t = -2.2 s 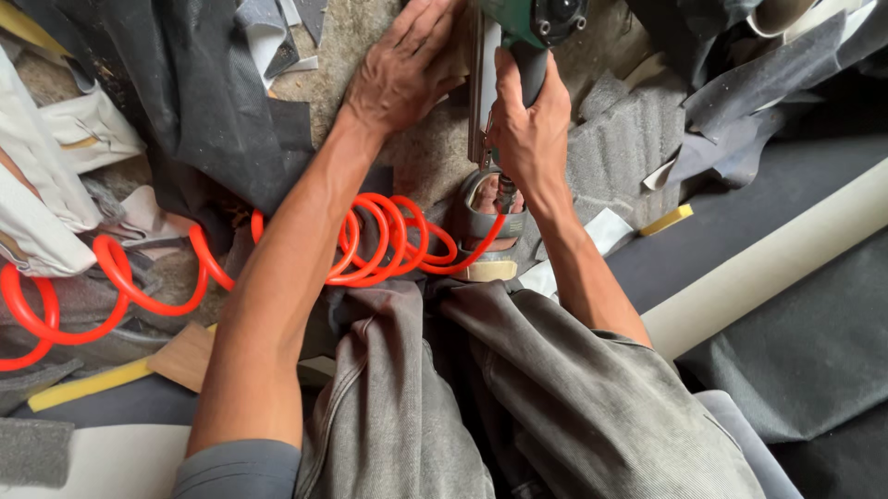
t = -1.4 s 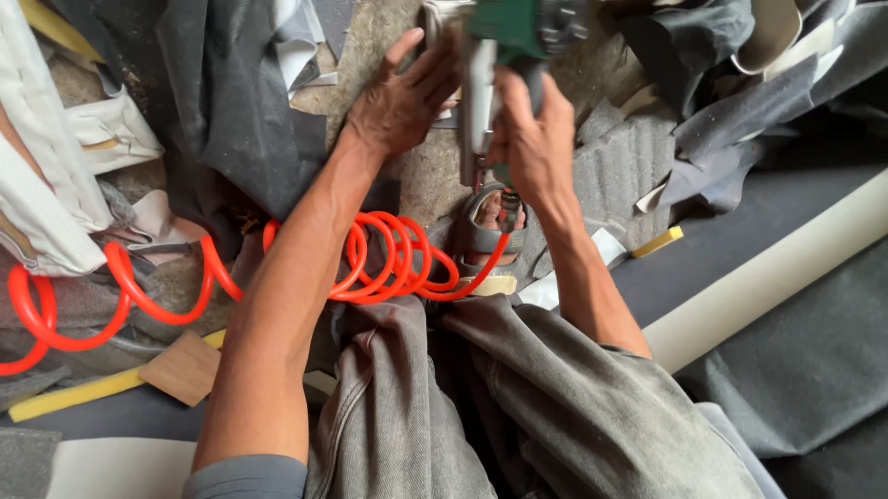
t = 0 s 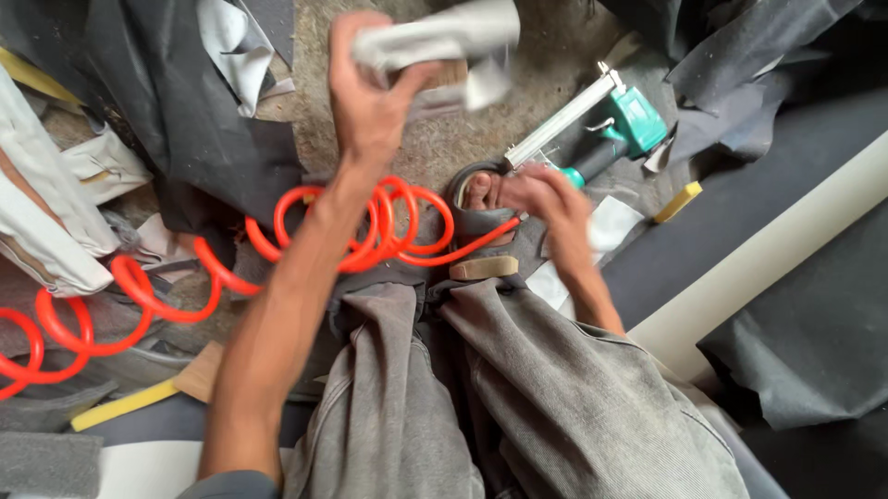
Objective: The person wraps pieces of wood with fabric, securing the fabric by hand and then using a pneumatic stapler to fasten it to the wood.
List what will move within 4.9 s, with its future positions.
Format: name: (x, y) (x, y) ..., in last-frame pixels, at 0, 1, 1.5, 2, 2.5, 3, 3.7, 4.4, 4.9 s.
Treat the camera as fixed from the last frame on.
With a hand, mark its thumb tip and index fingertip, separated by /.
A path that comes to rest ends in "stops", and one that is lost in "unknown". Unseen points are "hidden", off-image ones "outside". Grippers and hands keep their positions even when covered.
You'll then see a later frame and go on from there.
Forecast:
wood block wrapped in gray fabric: (437, 62) (436, 134) (452, 153) (457, 158) (478, 184) (477, 193) (484, 184) (491, 193) (432, 67)
left hand: (435, 69)/(392, 21) (384, 153)/(400, 142) (404, 152)/(428, 146) (424, 162)/(437, 151) (459, 180)/(472, 164) (456, 199)/(481, 165) (456, 182)/(492, 152) (494, 226)/(517, 146) (431, 101)/(428, 29)
right hand: (540, 184)/(528, 170) (504, 140)/(519, 89) (484, 150)/(467, 136) (490, 152)/(466, 133) (492, 177)/(485, 167) (492, 184)/(484, 175) (498, 171)/(492, 165) (524, 212)/(520, 174) (629, 153)/(598, 146)

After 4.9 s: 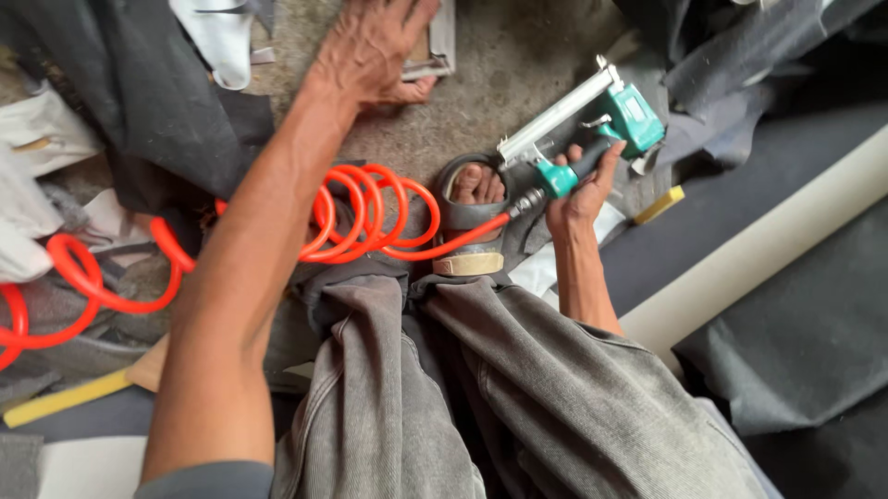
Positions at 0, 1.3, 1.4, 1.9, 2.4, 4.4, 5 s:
green pneumatic stapler: (594, 132) (469, 16) (449, 29) (452, 14) (438, 21) (571, 119) (571, 119)
wood block wrapped in gray fabric: (427, 42) (402, 29) (399, 42) (397, 20) (395, 27) hidden hidden
left hand: (425, 79)/outside (396, 74)/(405, 20) (413, 87)/(411, 31) (409, 80)/(407, 35) (397, 80)/(406, 59) (21, 83)/outside (379, 85)/(394, 91)
right hand: (623, 145)/(591, 137) (468, 29)/(456, 46) (456, 40)/(447, 52) (464, 28)/(454, 46) (444, 37)/(441, 51) (738, 7)/(748, 15) (438, 123)/(486, 61)

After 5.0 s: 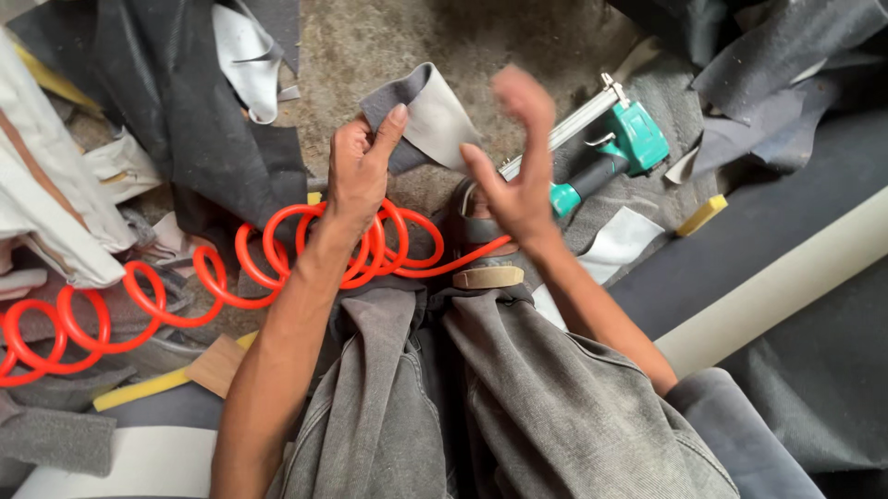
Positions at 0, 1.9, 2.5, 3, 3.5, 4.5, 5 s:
square of gray fabric: (423, 122) (447, 65) (409, 25) (425, 72) (412, 123) hidden hidden
bare wood block: hidden hidden (470, 89) (492, 68) (432, 72) (439, 66) (431, 58)
right hand: (464, 144)/(505, 81) (441, 144)/(426, 100) (473, 132)/(495, 30) (486, 124)/(511, 34) (440, 117)/(444, 26) (454, 116)/(472, 43) (471, 80)/(449, 29)

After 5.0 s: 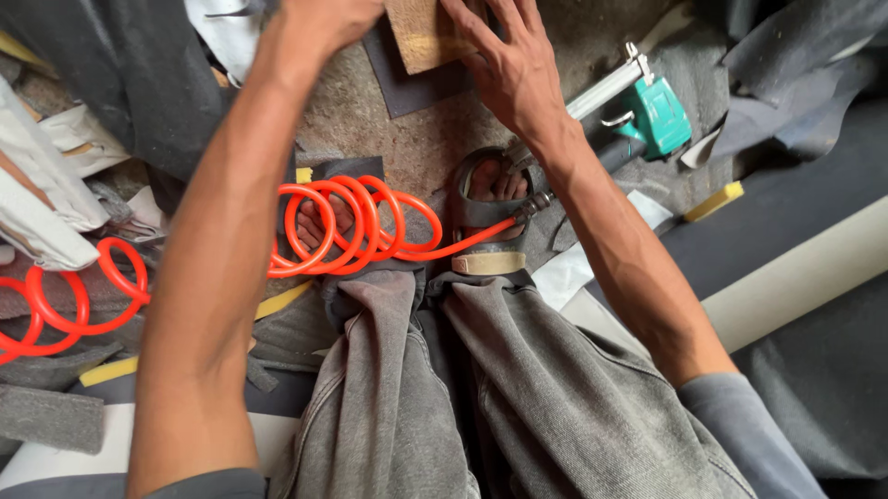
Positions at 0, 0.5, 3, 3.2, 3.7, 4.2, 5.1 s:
green pneumatic stapler: (627, 122) (627, 122) (627, 122) (621, 124) (530, 19) (487, 15) (399, 35)
square of gray fabric: hidden (421, 83) hidden (480, 34) (448, 57) (450, 52) (423, 65)
bare wood block: (427, 30) (432, 30) hidden outside (456, 1) (454, 1) (411, 15)
right hand: (473, 56)/outside (468, 49)/outside (636, 140)/(663, 152) (644, 132)/(613, 132) (531, 29)/(529, 41) (499, 14)/(506, 17) (429, 22)/(447, 33)

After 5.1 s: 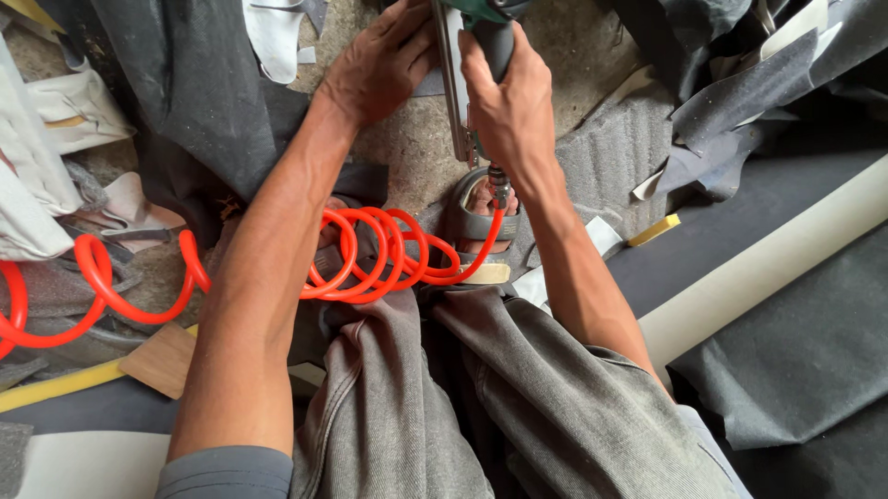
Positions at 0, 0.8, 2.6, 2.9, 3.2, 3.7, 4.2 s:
green pneumatic stapler: (479, 35) (522, 35) (622, 126) (622, 126) (622, 126) (622, 126) (596, 146)
square of gray fabric: (430, 80) (444, 79) (398, 40) (432, 73) (398, 37) (417, 53) (411, 34)
bare wood block: (427, 35) (451, 27) (419, 73) (432, 72) (428, 69) (420, 85) (447, 64)
left hand: (427, 59)/(439, 33) (426, 59)/(442, 38) (401, 108)/(414, 37) (406, 103)/(420, 47) (397, 100)/(407, 71) (394, 109)/(457, 26) (428, 93)/(460, 40)
right hand: (470, 37)/(475, 52) (508, 39)/(508, 58) (409, 23)/(404, 14) (428, 32)/(422, 31) (431, 50)/(423, 42) (444, 119)/(427, 74) (600, 171)/(575, 167)

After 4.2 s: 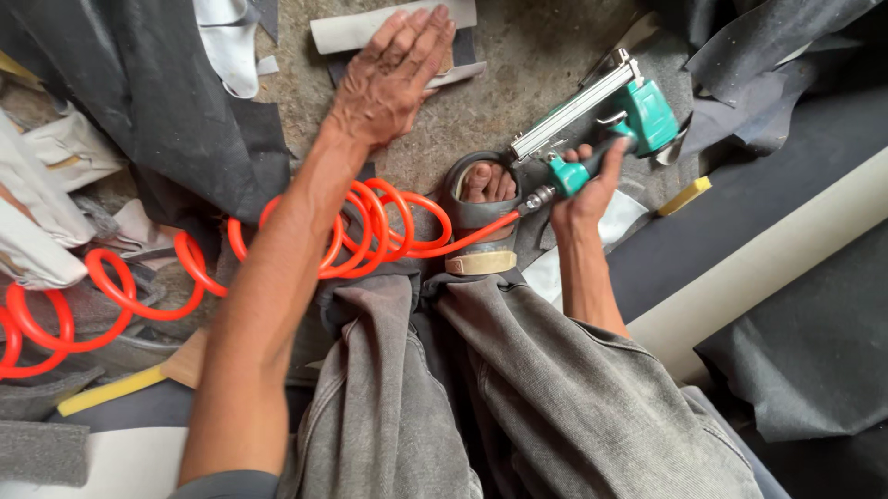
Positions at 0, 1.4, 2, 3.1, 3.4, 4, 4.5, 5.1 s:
green pneumatic stapler: (608, 125) (480, 72) (433, 81) (495, 70) (616, 136) stops
square of gray fabric: (395, 35) (401, 26) (376, 43) (401, 31) (402, 48) (441, 85) (478, 135) (500, 172)
bare wood block: (437, 58) (419, 54) (403, 75) (428, 62) (432, 72) (451, 128) (481, 168) (497, 195)
left hand: (424, 91)/(445, 32) (387, 85)/(406, 34) (411, 95)/(402, 63) (384, 89)/(399, 55) (435, 108)/(438, 4) (370, 127)/(408, 107) (432, 158)/(454, 143) (482, 190)/(494, 173)
right hand: (623, 147)/(597, 145) (476, 90)/(483, 84) (438, 99)/(447, 92) (496, 101)/(497, 98) (646, 133)/(608, 135) (478, 131)/(455, 96) (532, 154)/(489, 134) (522, 168)/(512, 158)

